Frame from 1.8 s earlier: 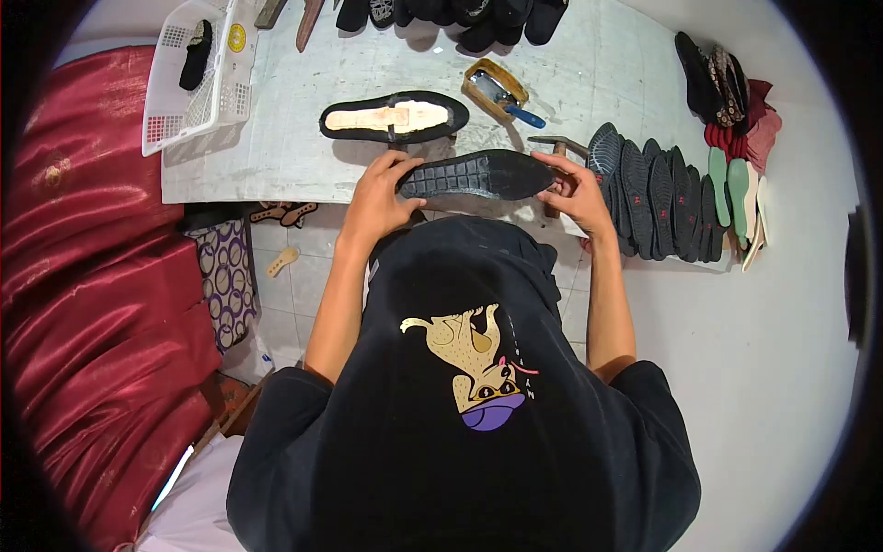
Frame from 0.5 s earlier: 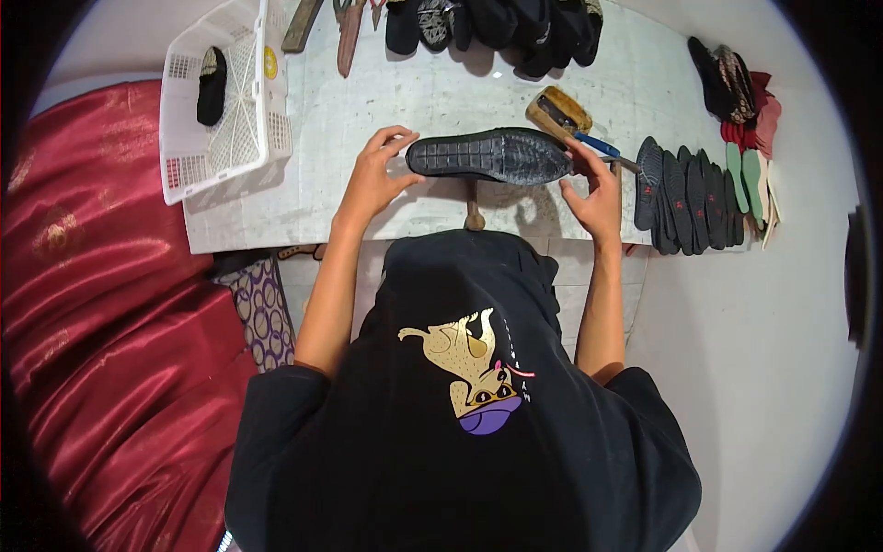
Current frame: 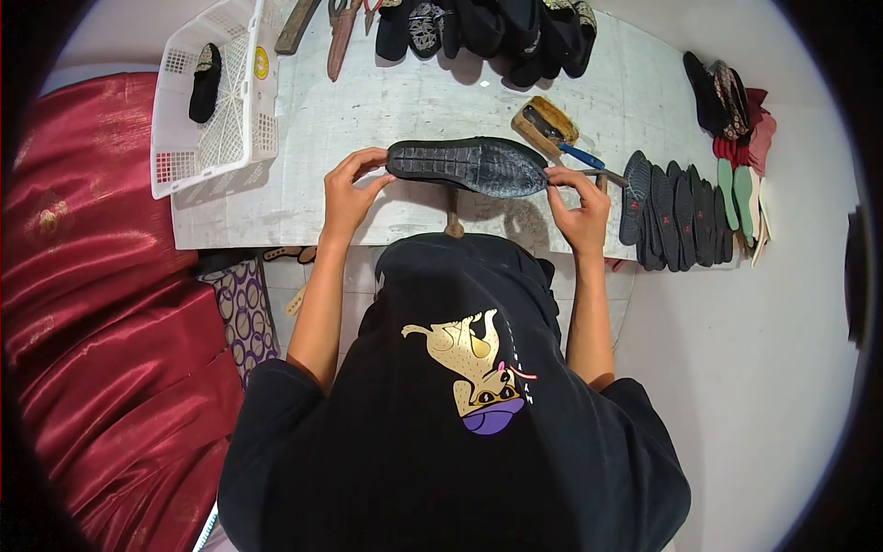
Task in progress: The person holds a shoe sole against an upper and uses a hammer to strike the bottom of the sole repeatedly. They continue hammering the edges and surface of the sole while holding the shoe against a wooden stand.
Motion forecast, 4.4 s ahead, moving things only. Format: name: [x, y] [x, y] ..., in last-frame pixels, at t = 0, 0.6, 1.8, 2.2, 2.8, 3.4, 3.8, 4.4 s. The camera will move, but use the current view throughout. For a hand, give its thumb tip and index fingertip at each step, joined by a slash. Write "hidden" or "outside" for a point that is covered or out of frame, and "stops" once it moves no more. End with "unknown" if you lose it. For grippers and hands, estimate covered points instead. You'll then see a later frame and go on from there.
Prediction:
black rubber shoe sole: [468, 167] [469, 164] [463, 161] [462, 157] [454, 157] [449, 156] [446, 153] [438, 157]
left hand: [391, 175]/[384, 155] [393, 180]/[385, 164] [387, 149]/[386, 153] [404, 185]/[393, 149] [394, 179]/[382, 146] [391, 184]/[382, 145] [389, 183]/[379, 143] [503, 172]/[526, 133]
right hand: [552, 186]/[552, 177] [549, 183]/[550, 173] [546, 158]/[547, 158] [538, 165]/[545, 151] [526, 173]/[534, 157] [518, 164]/[523, 144] stops

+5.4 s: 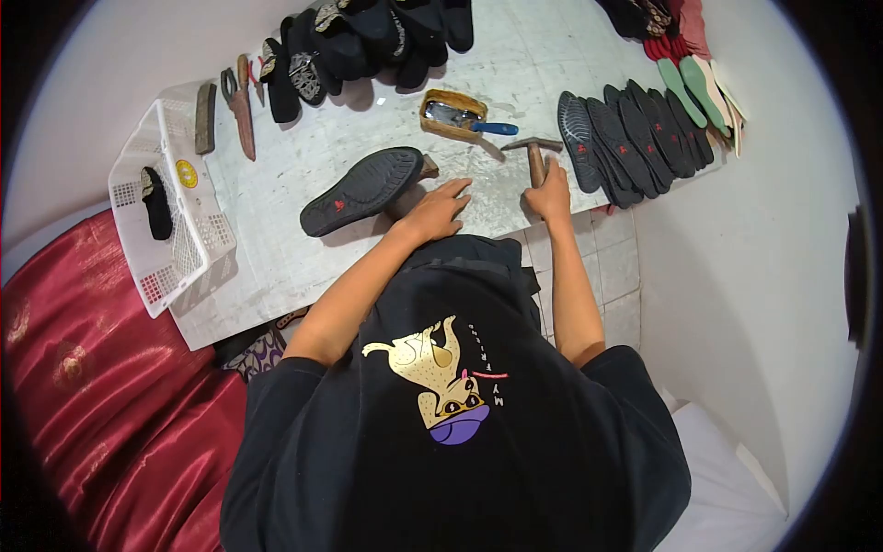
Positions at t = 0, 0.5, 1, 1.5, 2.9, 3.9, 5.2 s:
wooden-handled hammer: [535, 159] [505, 206] [443, 217] [388, 248] [393, 240] [405, 224] [441, 209]
left hand: [459, 226]/[469, 198] [461, 224]/[470, 209] [397, 213]/[411, 157] [385, 210]/[411, 154] [386, 181]/[396, 135] [389, 142]/[378, 153] [389, 147]/[385, 148]
right hand: [534, 189]/[542, 156] [498, 223]/[506, 233] [437, 249]/[448, 241] [413, 269]/[421, 253] [418, 247]/[427, 242] [421, 237]/[428, 230] [422, 228]/[433, 218]

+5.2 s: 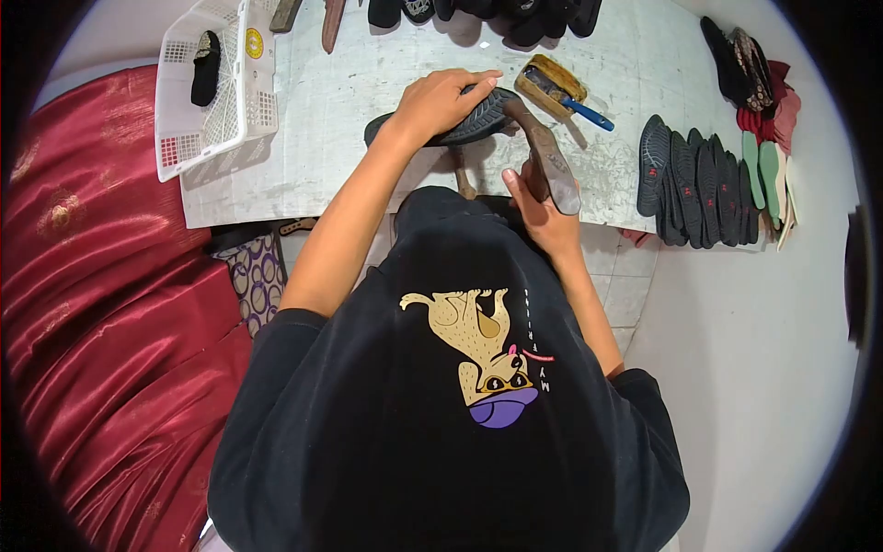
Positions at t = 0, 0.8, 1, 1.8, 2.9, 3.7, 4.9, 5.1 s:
wooden-handled hammer: [544, 160] [553, 129] [539, 133] [555, 141] [514, 181] [491, 182] [500, 178] [509, 179]
right hand: [501, 175]/[513, 170] [516, 155]/[533, 169] [510, 159]/[525, 171] [520, 172]/[530, 173] [489, 193]/[502, 190] [481, 198]/[501, 199] [478, 197]/[499, 197] [494, 190]/[505, 189]

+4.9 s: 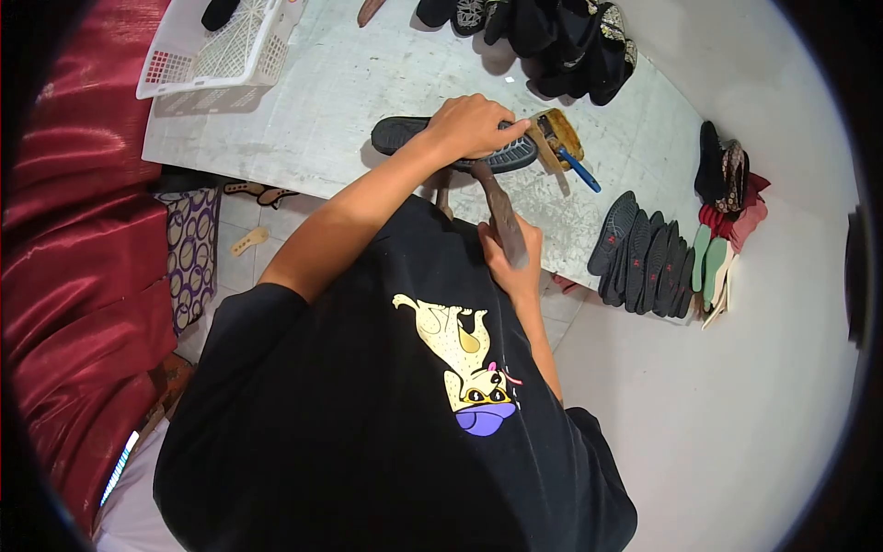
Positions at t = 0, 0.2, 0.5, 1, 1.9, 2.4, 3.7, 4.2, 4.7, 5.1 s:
wooden-handled hammer: [501, 215] [509, 219] [509, 221] [501, 217] [522, 216] [543, 201] [579, 185] [544, 174] [554, 172] [552, 164]
right hand: [475, 226]/[493, 232] [492, 225]/[502, 226] [488, 226]/[496, 229] [491, 225]/[503, 226] [507, 220]/[518, 229] [515, 205]/[521, 212] [531, 193]/[538, 207] [505, 201]/[521, 204] [521, 191]/[529, 200] [536, 181]/[550, 146]

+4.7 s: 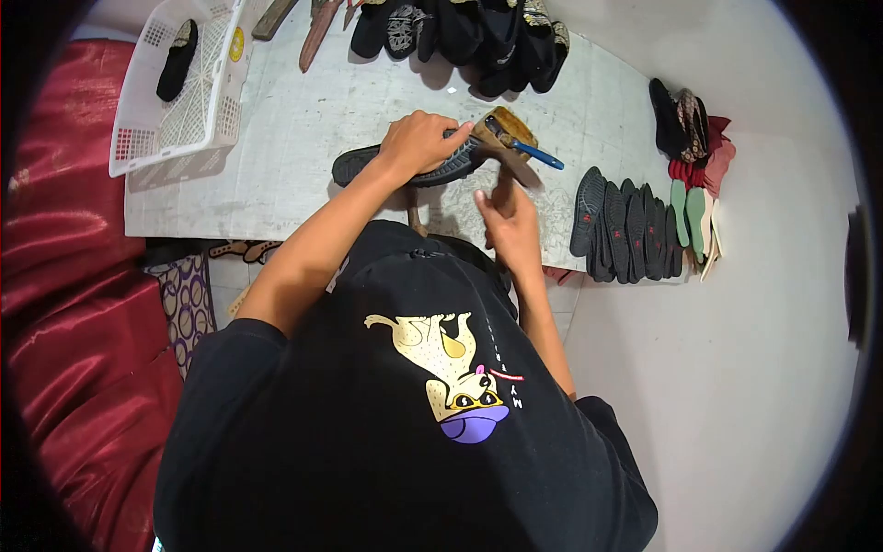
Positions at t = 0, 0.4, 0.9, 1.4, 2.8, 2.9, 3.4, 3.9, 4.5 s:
black rubber shoe sole: [414, 166] [415, 163] [413, 166] [416, 163] [431, 169] [431, 169] [443, 168] [450, 169] [451, 168]
wooden-handled hammer: [506, 164] [501, 157] [512, 166] [514, 161] [510, 188] [506, 195] [486, 204] [461, 217] [488, 206]
left hand: [470, 129]/[454, 137] [473, 129]/[461, 130] [472, 130]/[464, 132] [471, 131]/[462, 131] [462, 146]/[482, 140] [462, 146]/[482, 139] [468, 148]/[489, 141] [473, 150]/[494, 144] [476, 151]/[497, 143]
right hand: [479, 191]/[489, 197] [489, 177]/[495, 141] [489, 159]/[492, 147] [491, 155]/[491, 147] [490, 165]/[497, 166] [491, 166]/[498, 167] [475, 177]/[483, 174] [453, 192]/[470, 186] [476, 177]/[496, 171]

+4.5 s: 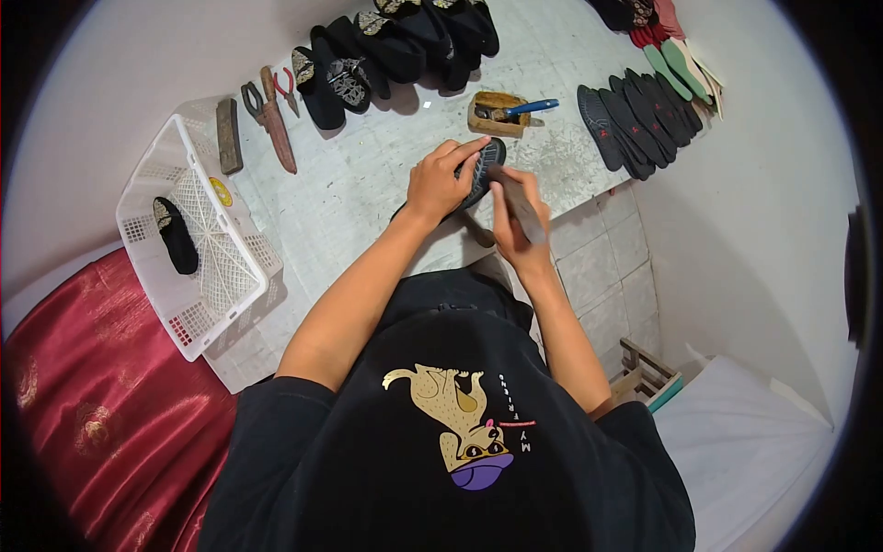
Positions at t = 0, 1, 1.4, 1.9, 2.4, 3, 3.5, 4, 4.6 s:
wooden-handled hammer: [519, 204] [525, 161] [510, 197] [502, 191] [505, 191] [495, 207] [499, 192] [505, 188] [522, 153]
left hand: [475, 157]/[487, 139] [476, 155]/[487, 137] [478, 158]/[489, 141] [481, 152]/[480, 135] [486, 136]/[461, 149] [485, 137]/[461, 149] [482, 135]/[461, 153] stops
right hand: [494, 186]/[506, 169] [496, 161]/[503, 154] [482, 187]/[493, 175] [481, 193]/[490, 181] [482, 202]/[491, 195] [503, 217]/[499, 201] [501, 207]/[498, 197] [514, 204]/[507, 188] [519, 169]/[518, 159]

